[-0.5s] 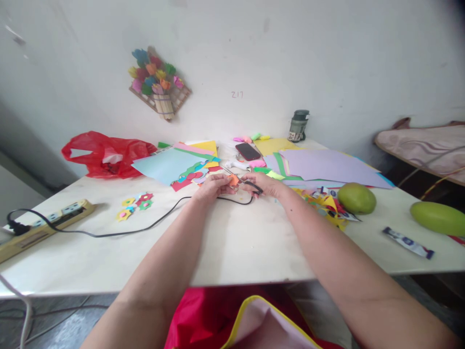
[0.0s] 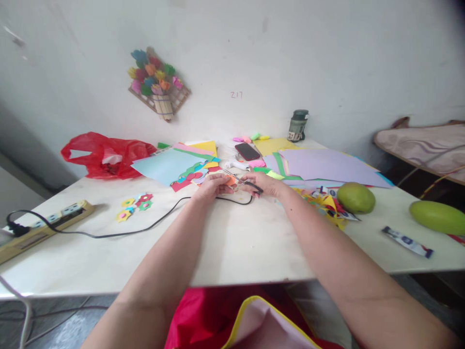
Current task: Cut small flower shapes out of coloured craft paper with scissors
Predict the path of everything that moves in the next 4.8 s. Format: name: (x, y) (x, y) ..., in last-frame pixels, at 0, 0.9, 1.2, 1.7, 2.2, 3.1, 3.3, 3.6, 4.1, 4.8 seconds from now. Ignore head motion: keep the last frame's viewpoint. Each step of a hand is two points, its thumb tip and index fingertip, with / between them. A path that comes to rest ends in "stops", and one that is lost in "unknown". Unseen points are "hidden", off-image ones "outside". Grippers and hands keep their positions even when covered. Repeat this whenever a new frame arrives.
black-handled scissors: (240, 180) (243, 178) (244, 179) (246, 175) (245, 174) (249, 169) (249, 167) (250, 166) (247, 169) (246, 169)
left hand: (231, 179)/(228, 181) (232, 179)/(228, 182) (233, 180)/(229, 180) (233, 181)/(230, 181) (230, 177)/(230, 180) (232, 178)/(233, 174) (232, 177)/(233, 173) (235, 180)/(233, 171) (236, 182)/(234, 173) (234, 181)/(229, 180)
right hand: (237, 191)/(239, 186) (242, 188)/(242, 186) (243, 190)/(245, 188) (242, 185)/(247, 185) (241, 184)/(246, 184) (242, 176)/(245, 176) (243, 175)/(245, 173) (243, 178)/(245, 170) (243, 181)/(242, 170) (240, 181)/(241, 170)

